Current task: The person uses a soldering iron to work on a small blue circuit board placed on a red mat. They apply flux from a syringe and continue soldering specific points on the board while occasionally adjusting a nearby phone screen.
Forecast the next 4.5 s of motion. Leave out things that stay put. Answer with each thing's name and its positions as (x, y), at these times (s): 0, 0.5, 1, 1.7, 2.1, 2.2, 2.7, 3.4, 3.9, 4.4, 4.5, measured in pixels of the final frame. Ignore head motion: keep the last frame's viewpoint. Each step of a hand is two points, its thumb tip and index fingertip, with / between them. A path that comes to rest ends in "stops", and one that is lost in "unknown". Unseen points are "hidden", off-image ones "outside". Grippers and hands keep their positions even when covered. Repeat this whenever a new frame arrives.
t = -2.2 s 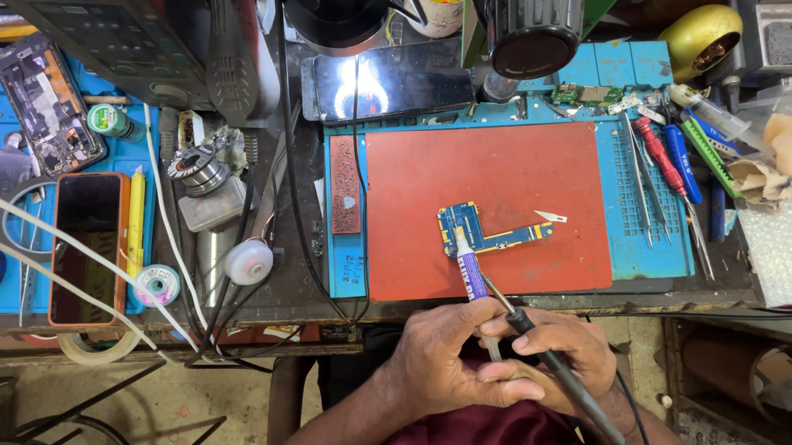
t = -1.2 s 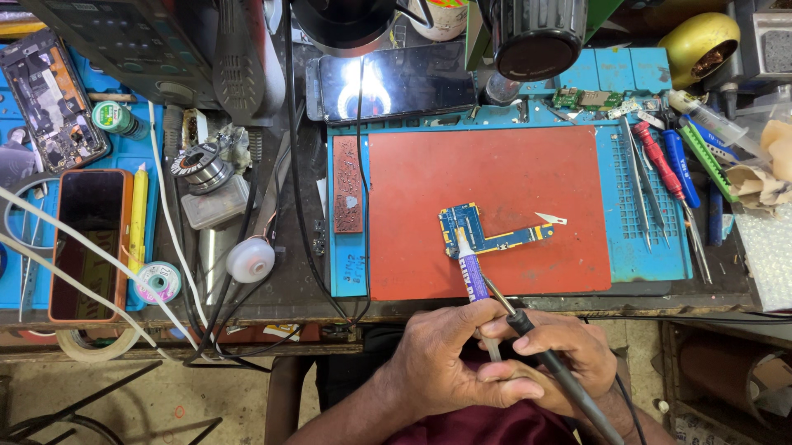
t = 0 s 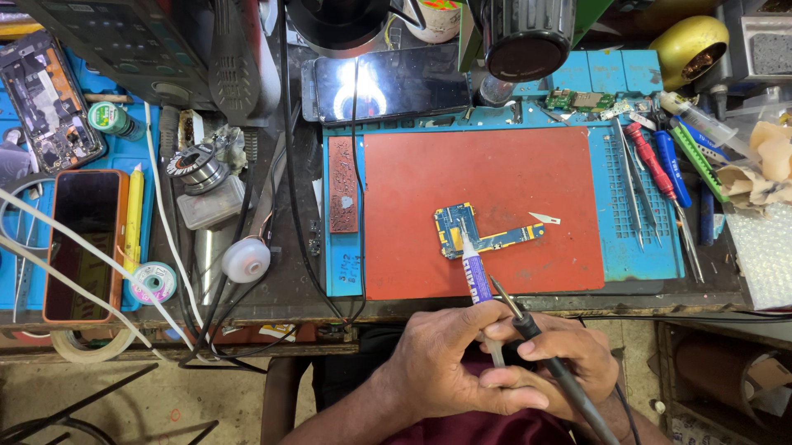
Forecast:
soldering iron with dark grey handle: (562, 373) (564, 369) (566, 368) (567, 372) (567, 380) (569, 383) (704, 380) (646, 318) (578, 308) (570, 313) (570, 314)
flux syringe with purple label: (479, 286) (483, 283) (482, 282) (482, 285) (483, 293) (485, 296) (680, 224) (709, 124) stops
left hand: (538, 408)/(503, 314) (541, 408)/(508, 311) (542, 407)/(506, 308) (542, 409)/(507, 313) (544, 421)/(507, 324) (546, 425)/(510, 327) (502, 365)/(480, 305) (454, 264)/(428, 180) stops
right hand: (502, 384)/(525, 346) (505, 382)/(531, 342) (505, 377)/(528, 336) (506, 384)/(531, 344) (510, 393)/(534, 354) (510, 397)/(536, 357) (626, 308)/(678, 291) (599, 278)/(605, 243) (505, 269)/(510, 244) (496, 269)/(499, 245) (497, 268)/(500, 244)

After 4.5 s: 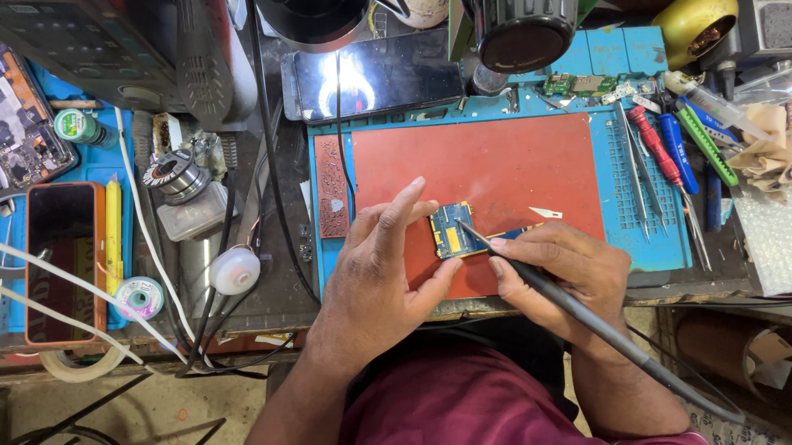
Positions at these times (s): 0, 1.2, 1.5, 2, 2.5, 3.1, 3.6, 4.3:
soldering iron with dark grey handle: (574, 309) (570, 316) (552, 338) (448, 299) (425, 274) (439, 266) (442, 264) (455, 271)
left hand: (453, 265)/(418, 177) (443, 266)/(412, 182) (460, 296)/(456, 252) (451, 311)/(481, 323) (421, 269)/(438, 271) (439, 277)/(460, 276) (443, 279)/(465, 278) (449, 271)/(470, 265)
right hand: (497, 264)/(499, 239) (491, 270)/(494, 246) (471, 288)/(493, 273) (444, 345)/(439, 319) (730, 13)/(730, 1) outside outside (595, 302)/(600, 274)

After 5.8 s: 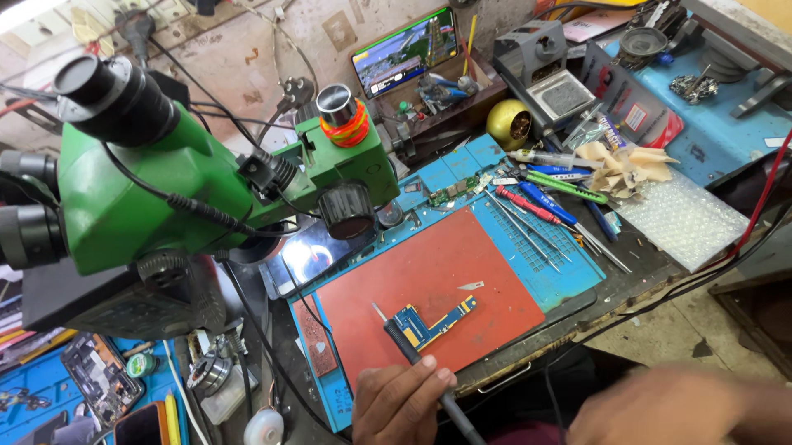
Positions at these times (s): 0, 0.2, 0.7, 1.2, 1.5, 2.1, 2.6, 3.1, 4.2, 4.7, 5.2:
soldering iron with dark grey handle: (431, 381) (438, 384) (439, 380) (442, 380) (443, 381) (439, 378) (439, 377) (438, 377) (436, 384) (515, 385) (575, 350)
left hand: (446, 380)/(443, 372) (451, 382)/(445, 375) (451, 382)/(452, 381) (464, 381)/(454, 382) (460, 382)/(456, 381) (454, 385)/(456, 381) (454, 386)/(453, 383) (455, 385)/(451, 381) (446, 385)/(450, 381) (537, 400)/(540, 397) (438, 354)/(374, 299)
right hand: outside/(572, 419) (553, 237)/(551, 230) (401, 70)/(413, 55) (401, 78)/(413, 56) (402, 79)/(416, 60) (410, 77)/(424, 56) (421, 69)/(432, 49) (424, 70)/(437, 52) (502, 106)/(506, 95) (510, 386)/(500, 361) (518, 330)/(505, 310)

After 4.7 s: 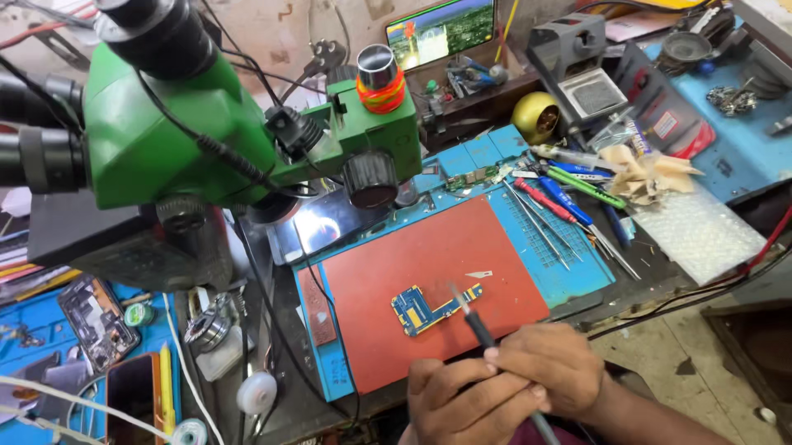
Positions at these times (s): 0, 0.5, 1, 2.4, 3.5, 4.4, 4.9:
soldering iron with dark grey handle: (510, 377) (573, 350) (535, 360) (538, 359) (538, 364) (536, 364) (543, 357)
left hand: (532, 393)/(536, 390) (435, 339)/(379, 277) (430, 337)/(371, 270) (432, 336)/(376, 268) (432, 336)/(378, 269) (430, 337)/(377, 271) (425, 337)/(371, 271)
right hand: (503, 378)/(497, 352) (518, 325)/(508, 304) (467, 326)/(456, 310) (467, 332)/(459, 315) (468, 334)/(458, 319) (467, 330)/(459, 316) (472, 326)/(468, 310)

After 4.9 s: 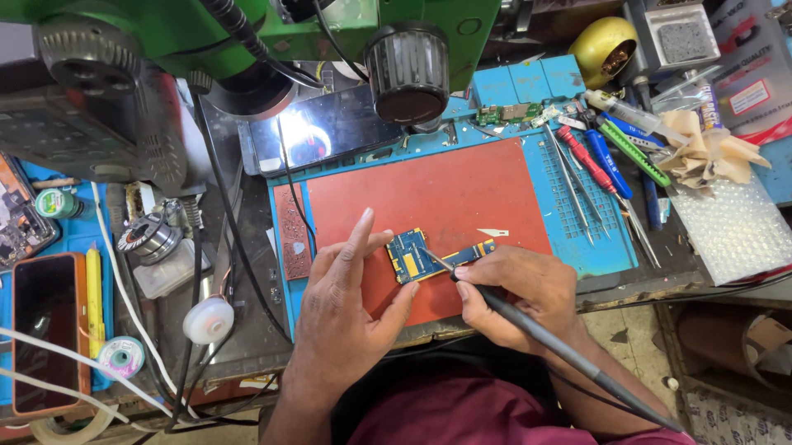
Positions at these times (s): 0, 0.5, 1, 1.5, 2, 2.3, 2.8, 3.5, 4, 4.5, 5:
soldering iron with dark grey handle: (537, 331) (536, 328) (533, 327) (532, 331) (521, 333) (514, 334) (508, 343) (519, 343) (523, 334) (528, 333) (537, 340)
left hand: (412, 288)/(366, 205) (412, 288)/(367, 204) (415, 287)/(369, 206) (412, 287)/(369, 207) (408, 288)/(367, 209) (405, 289)/(363, 212) (394, 290)/(352, 213) (403, 287)/(360, 211) (407, 286)/(370, 210) stops
right hand: (465, 285)/(466, 268) (462, 284)/(462, 267) (460, 283)/(460, 267) (455, 284)/(457, 267) (451, 288)/(449, 270) (448, 289)/(447, 273) (438, 293)/(439, 277) (446, 292)/(446, 277) (451, 288)/(448, 270) (453, 286)/(450, 268) (461, 290)/(459, 274)

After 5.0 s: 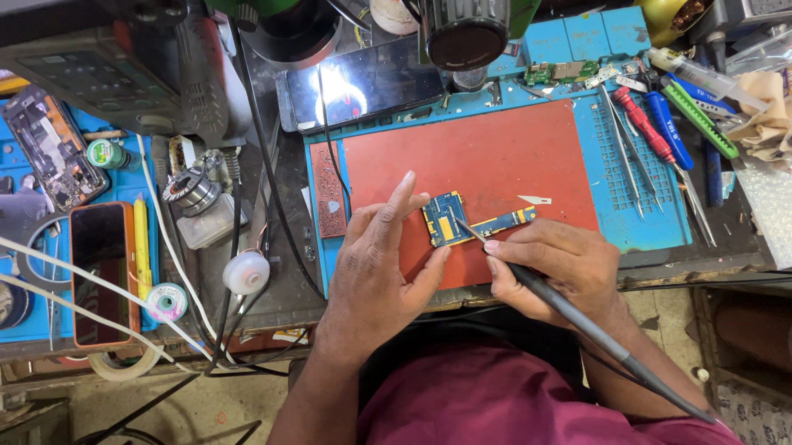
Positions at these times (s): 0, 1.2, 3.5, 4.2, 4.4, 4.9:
soldering iron with dark grey handle: (572, 314) (573, 309) (589, 327) stops
right hand: (493, 261)/(493, 244) (494, 256)/(495, 239) (505, 275)/(507, 260) stops

